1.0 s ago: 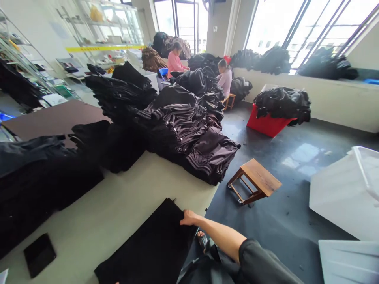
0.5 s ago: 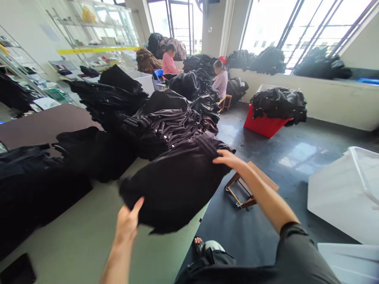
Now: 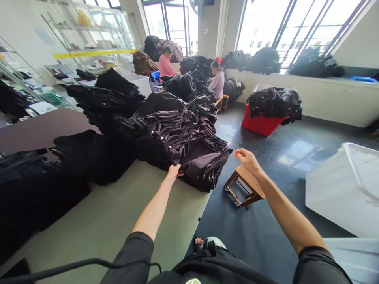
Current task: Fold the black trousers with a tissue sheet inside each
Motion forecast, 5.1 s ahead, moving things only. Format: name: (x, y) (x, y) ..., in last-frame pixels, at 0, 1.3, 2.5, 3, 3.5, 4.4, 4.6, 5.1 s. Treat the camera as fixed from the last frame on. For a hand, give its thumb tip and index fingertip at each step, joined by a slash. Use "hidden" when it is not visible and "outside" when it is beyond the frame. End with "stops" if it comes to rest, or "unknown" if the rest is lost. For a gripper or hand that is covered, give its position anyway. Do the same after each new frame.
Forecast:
right hand: (235, 154)/(233, 154) outside outside (111, 283)/(117, 277) outside outside outside outside

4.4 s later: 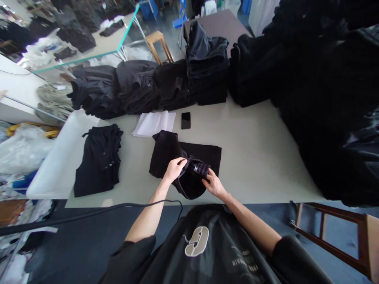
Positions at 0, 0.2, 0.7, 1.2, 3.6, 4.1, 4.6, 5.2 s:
black trousers: (185, 166) (183, 164) (191, 166) (191, 167) (213, 174) (214, 173) (206, 171) (205, 169)
left hand: (187, 160)/(188, 162) (194, 161)/(196, 161) (219, 178)/(222, 166) (217, 178)/(222, 171) (154, 198)/(159, 193) (169, 161)/(168, 160) (157, 141)/(157, 138) (169, 153)/(160, 150)
right hand: (202, 180)/(199, 176) (205, 174)/(202, 175) (220, 166)/(217, 166) (210, 180)/(210, 180) (282, 178)/(283, 182) (264, 160)/(266, 154) (250, 167)/(253, 158) (249, 169)/(253, 161)

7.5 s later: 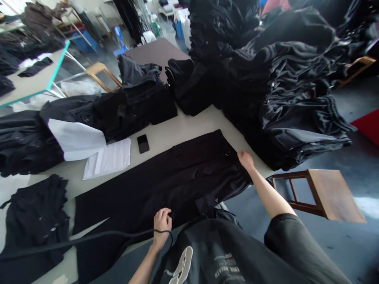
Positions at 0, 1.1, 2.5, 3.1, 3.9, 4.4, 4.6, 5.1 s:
black trousers: (166, 185) (169, 190) (172, 189) (178, 190) (187, 188) (185, 191) (184, 192) (188, 190)
left hand: (167, 216)/(172, 212) (159, 235)/(163, 224) unknown
right hand: (238, 154)/(237, 153) (249, 182)/(250, 181) (234, 153)/(237, 153) (228, 142)/(232, 138) (186, 171)/(185, 162) stops

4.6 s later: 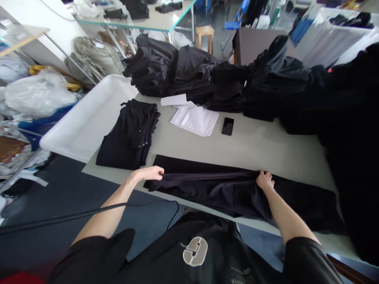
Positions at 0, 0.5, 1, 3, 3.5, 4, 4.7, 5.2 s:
white tissue sheet: (175, 100) (175, 100) (175, 100) (153, 104) (154, 103) (183, 133) (230, 179) (241, 188)
left hand: (160, 177)/(159, 177) (159, 162)/(157, 162) (154, 177)/(149, 173) (162, 120)/(161, 116) (165, 114)/(163, 112) (203, 153)/(203, 146) (244, 200)/(249, 184) (218, 185)/(214, 186)
right hand: (260, 177)/(260, 171) (258, 177)/(260, 171) (253, 175)/(256, 168) (226, 177)/(227, 178) (226, 178)/(226, 179) (219, 171)/(222, 164) (248, 193)/(242, 189) (277, 192)/(270, 192)

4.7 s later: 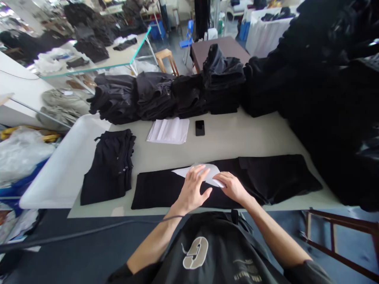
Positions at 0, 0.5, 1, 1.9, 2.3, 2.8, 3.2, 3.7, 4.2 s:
white tissue sheet: (201, 174) (217, 180) (205, 184) (202, 182) (205, 186) stops
left hand: (209, 188)/(211, 172) (193, 183)/(191, 185) (187, 175)/(187, 178) (186, 176)/(186, 177) (186, 177)/(186, 178) (186, 178)/(186, 179) (185, 178)/(185, 179) (186, 177)/(186, 179) (191, 148)/(192, 148)
right hand: (217, 181)/(211, 180) (241, 171)/(239, 174) (227, 175)/(228, 177) (200, 187)/(200, 186) (219, 186)/(220, 183) (216, 182)/(216, 173) (220, 178)/(222, 169) (223, 175)/(226, 166) (224, 175)/(225, 166)

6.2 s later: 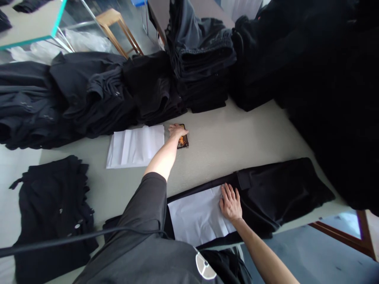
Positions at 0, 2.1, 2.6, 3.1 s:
black trousers: (234, 204) (251, 200) (254, 199) (250, 197)
left hand: (189, 132)/(176, 126) (212, 228)/(212, 213) (196, 215)/(192, 201) (205, 199)/(206, 193)
right hand: (222, 199)/(222, 185) (232, 212)/(228, 208) (249, 207)/(242, 193) unknown

